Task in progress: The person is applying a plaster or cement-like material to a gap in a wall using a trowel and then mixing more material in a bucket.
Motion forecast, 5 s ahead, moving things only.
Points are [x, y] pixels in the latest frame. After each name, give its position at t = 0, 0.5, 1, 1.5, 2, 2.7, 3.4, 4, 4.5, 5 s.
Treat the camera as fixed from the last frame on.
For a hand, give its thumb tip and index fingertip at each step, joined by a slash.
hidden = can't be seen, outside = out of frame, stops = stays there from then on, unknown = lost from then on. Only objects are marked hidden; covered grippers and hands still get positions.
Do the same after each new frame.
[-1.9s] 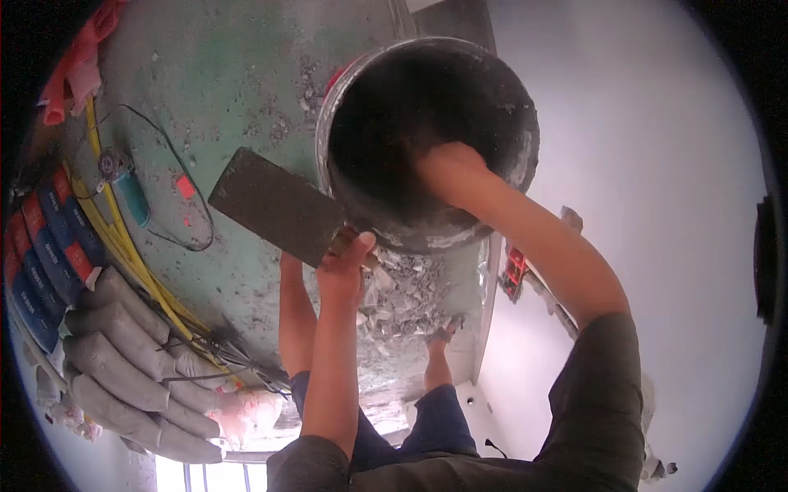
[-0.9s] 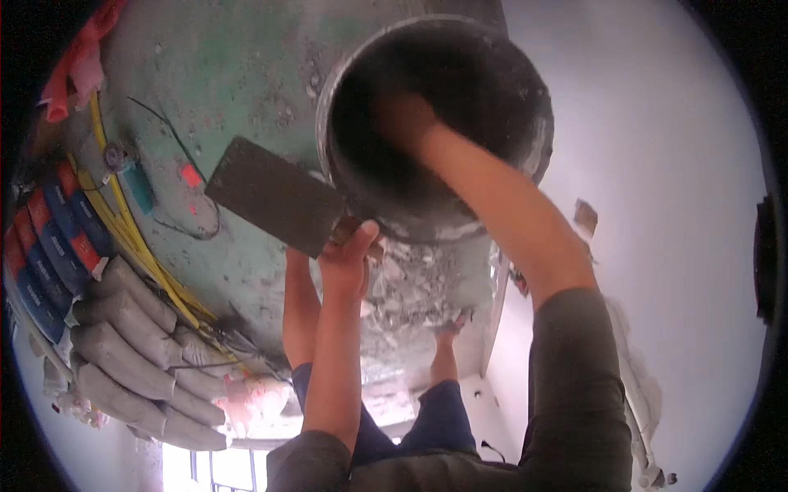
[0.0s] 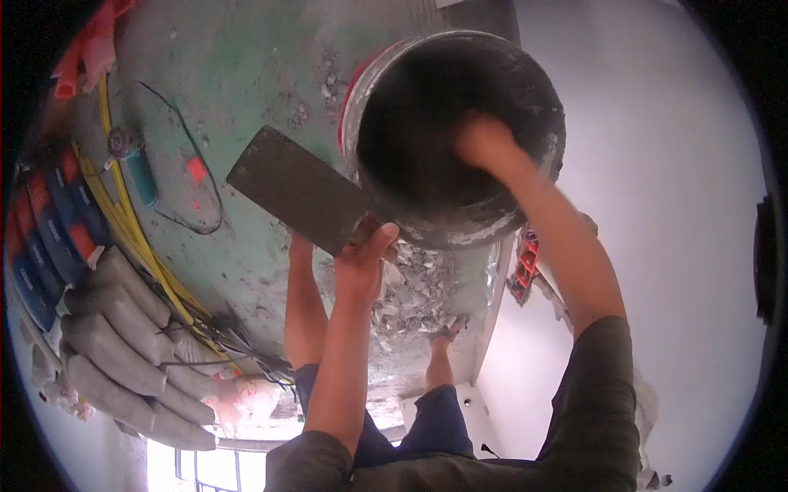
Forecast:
small mortar-covered mixing trowel: hidden hidden hidden hidden hidden [460, 157] [436, 100] hidden hidden hidden
right hand: [455, 132]/[455, 127] [468, 153]/[465, 149] [392, 137]/[393, 134] [408, 148]/[405, 145] [430, 83]/[432, 76] [480, 169]/[480, 167] [450, 106]/[455, 107] [485, 142]/[486, 142] [479, 161]/[477, 150] [477, 164]/[477, 156]

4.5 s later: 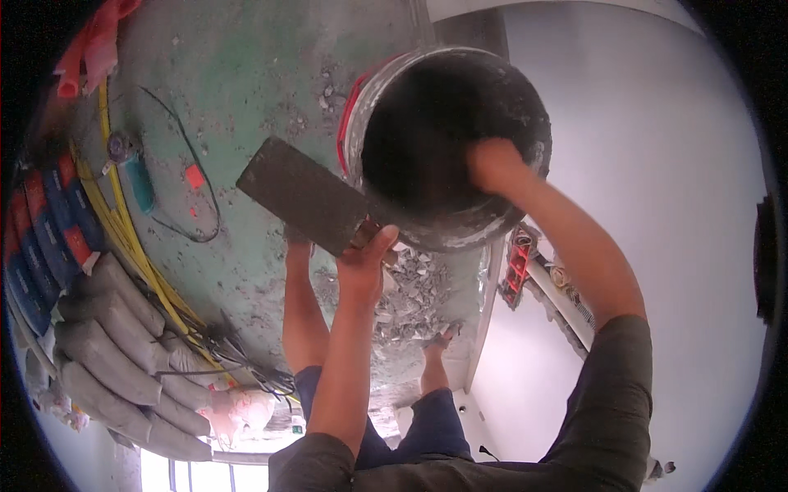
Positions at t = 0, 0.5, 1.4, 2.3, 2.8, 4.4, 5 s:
small mortar-covered mixing trowel: hidden hidden hidden [450, 126] hidden [408, 155] [430, 154]
right hand: [472, 169]/[470, 159] [470, 172]/[470, 164] [463, 133]/[464, 133] [464, 132]/[466, 134] [387, 144]/[392, 138] [426, 147]/[421, 153] [435, 172]/[432, 164]

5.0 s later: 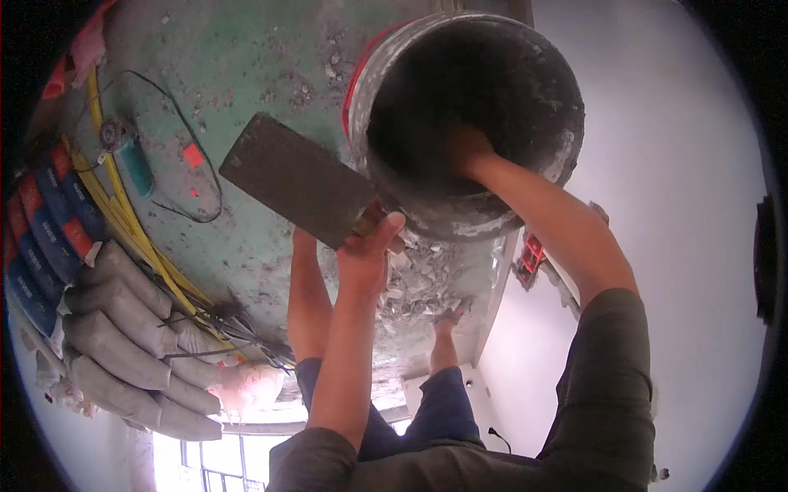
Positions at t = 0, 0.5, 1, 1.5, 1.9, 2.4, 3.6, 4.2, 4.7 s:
small mortar-covered mixing trowel: [438, 128] [441, 122] [446, 125] [452, 128] hidden hidden [463, 109] [395, 136] [458, 111]
right hand: [444, 148]/[440, 139] [455, 128]/[451, 123] [435, 160]/[431, 152] [473, 129]/[466, 129] [465, 142]/[466, 135] [425, 154]/[422, 151] [483, 124]/[482, 131] [402, 127]/[398, 127] [470, 117]/[467, 125]

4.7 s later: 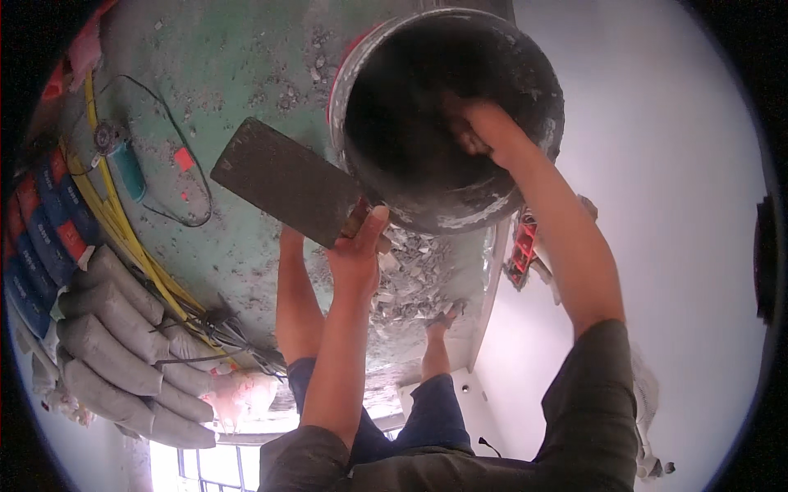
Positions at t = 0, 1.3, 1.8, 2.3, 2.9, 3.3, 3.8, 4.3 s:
small mortar-covered mixing trowel: [443, 106] [425, 135] [397, 137] [408, 147] [421, 160] hidden hidden hidden
left hand: [386, 210]/[365, 197] [386, 216]/[368, 206] [388, 214]/[371, 201] [389, 213]/[369, 201] [385, 220]/[367, 207] [396, 215]/[376, 204] [396, 218]/[377, 206] [401, 214]/[383, 198]
right hand: [456, 111]/[453, 119] [438, 143]/[438, 145] [414, 148]/[412, 141] [422, 143]/[421, 142] [445, 158]/[442, 156] [433, 126]/[435, 120] [414, 114]/[416, 105] [453, 135]/[452, 124]

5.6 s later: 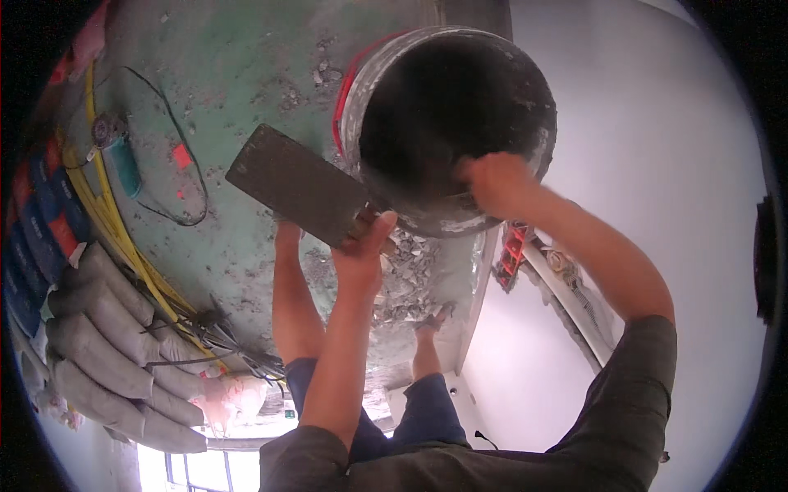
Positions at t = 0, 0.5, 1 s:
wide rectangular trowel with wooden handle: [302, 188] [307, 186] [320, 181]
right hand: [480, 177]/[475, 170] [479, 163]/[479, 158] [462, 162]/[461, 158]

